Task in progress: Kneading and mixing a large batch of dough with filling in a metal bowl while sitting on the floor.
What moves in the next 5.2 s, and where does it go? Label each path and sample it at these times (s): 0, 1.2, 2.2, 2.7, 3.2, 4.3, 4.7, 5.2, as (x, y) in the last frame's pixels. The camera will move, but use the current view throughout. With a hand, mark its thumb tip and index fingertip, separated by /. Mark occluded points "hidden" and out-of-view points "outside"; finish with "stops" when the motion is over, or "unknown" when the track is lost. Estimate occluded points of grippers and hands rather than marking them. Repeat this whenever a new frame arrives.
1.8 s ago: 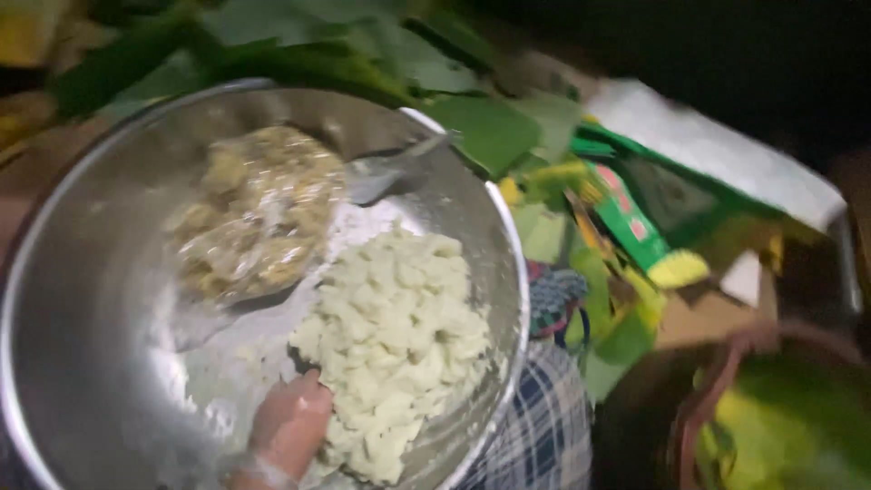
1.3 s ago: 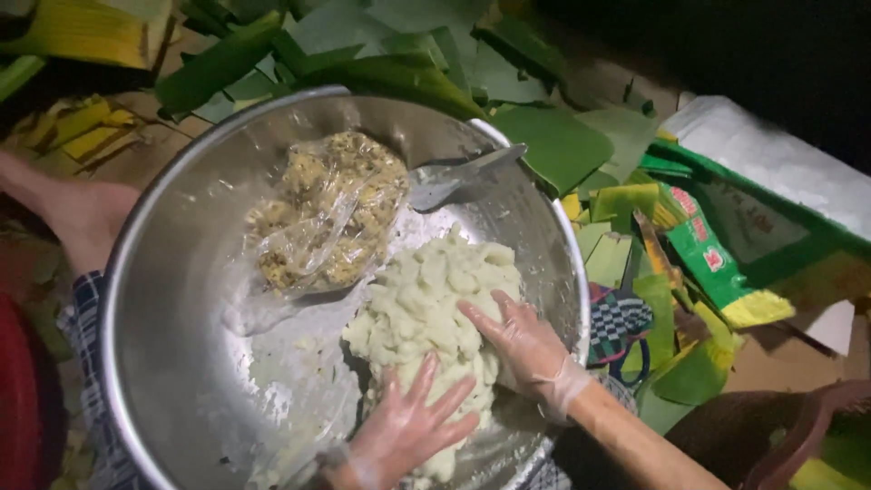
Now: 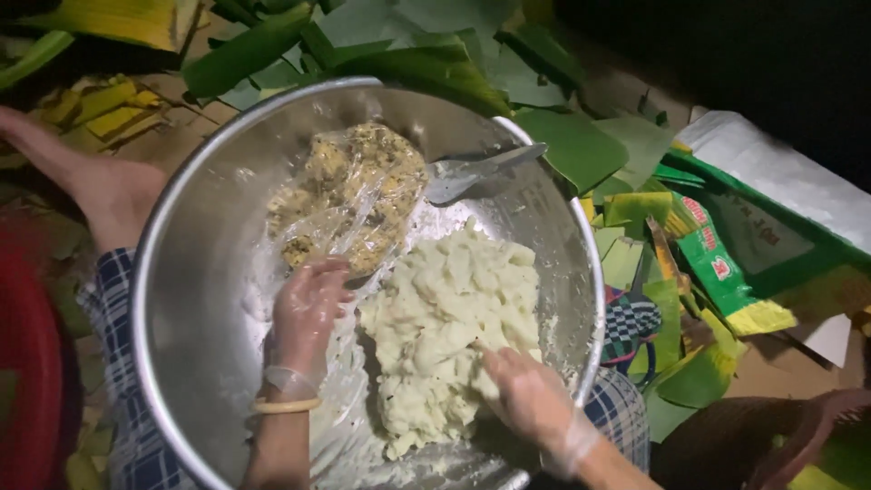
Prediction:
pale green dough: (449, 333) (463, 321) (479, 338) (463, 339) (460, 345) (468, 342) (472, 335) (480, 360)
left hand: (349, 282)/(349, 262) (381, 308)/(381, 295) (427, 344)/(414, 302) (431, 384)/(429, 382) (421, 387)/(405, 391) (422, 372)/(436, 336) (430, 403)/(448, 381) (417, 405)/(426, 396)
right hand: (481, 381)/(482, 376) (444, 404)/(415, 373) (532, 424)/(504, 379) (491, 255)/(473, 224) (415, 267)/(424, 262) (524, 313)/(511, 302) (485, 234)/(503, 251) (428, 342)/(432, 326)

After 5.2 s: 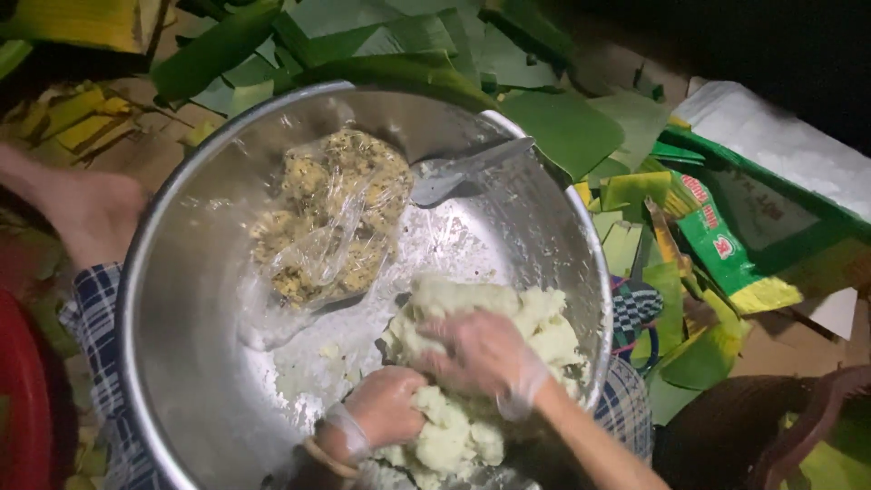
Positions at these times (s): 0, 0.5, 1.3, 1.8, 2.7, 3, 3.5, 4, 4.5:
pale green dough: (476, 367) (481, 378) (464, 352) (454, 367) (462, 377) (450, 373) (469, 313) (460, 329) (472, 358)
left hand: (414, 416)/(422, 406) (482, 286)/(478, 252) (459, 424)/(471, 417) (458, 425)/(466, 403) (437, 334)/(434, 294) (415, 333)/(402, 298) (440, 405)/(444, 360) (435, 388)/(434, 342) (410, 384)/(428, 351)
right hand: (420, 355)/(424, 336) (462, 477)/(457, 466) (516, 293)/(527, 300) (396, 327)/(401, 299) outside/(525, 445) (513, 401)/(522, 410) (514, 269)/(518, 269) (431, 233)/(442, 224) (486, 377)/(499, 370)

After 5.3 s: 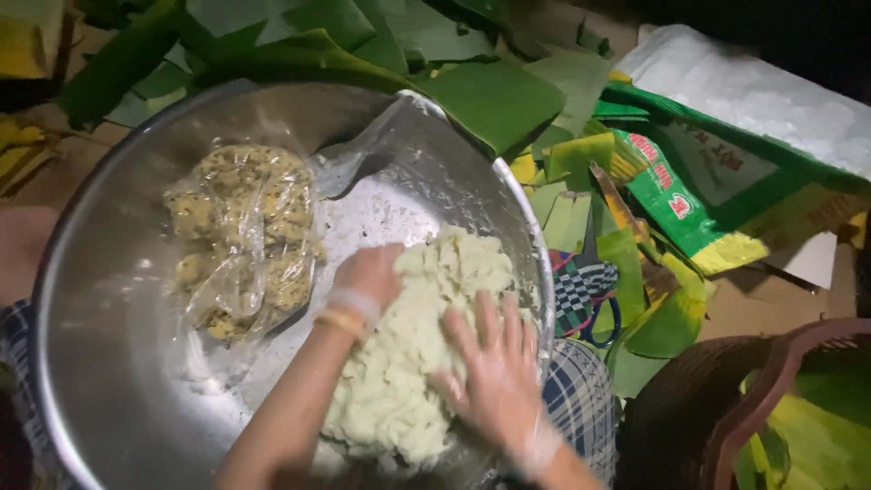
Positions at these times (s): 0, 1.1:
pale green dough: (422, 343) (432, 361)
left hand: (387, 277)/(402, 260) (380, 293)/(392, 282)
right hand: (434, 367)/(447, 306) (483, 470)/(476, 416)

